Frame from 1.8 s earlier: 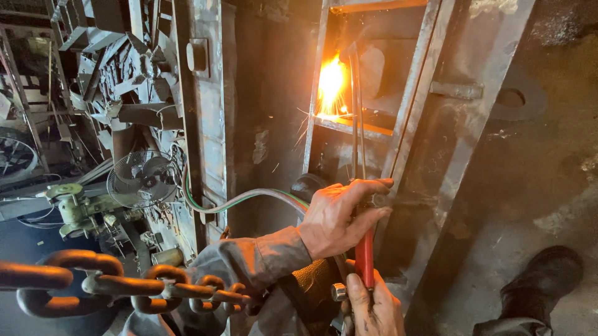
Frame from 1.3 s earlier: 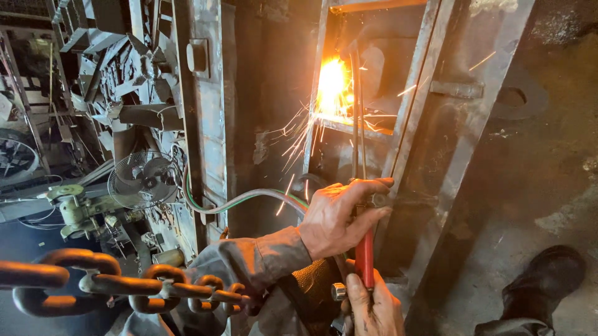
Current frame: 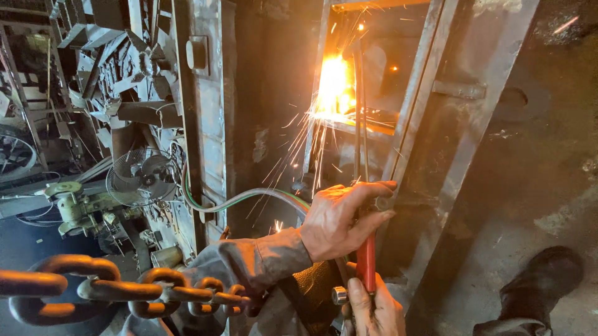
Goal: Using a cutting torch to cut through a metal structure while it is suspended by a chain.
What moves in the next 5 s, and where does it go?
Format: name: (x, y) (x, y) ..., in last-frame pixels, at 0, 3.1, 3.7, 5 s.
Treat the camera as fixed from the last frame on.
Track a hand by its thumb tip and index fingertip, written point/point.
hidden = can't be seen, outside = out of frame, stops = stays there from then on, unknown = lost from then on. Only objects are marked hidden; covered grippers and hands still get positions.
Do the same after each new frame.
red and green twin gas hose: (236, 198) (242, 273) (267, 203) (199, 280)
left hand: (387, 218)/(384, 190) (198, 248)/(212, 244) (141, 227)/(162, 237) unknown

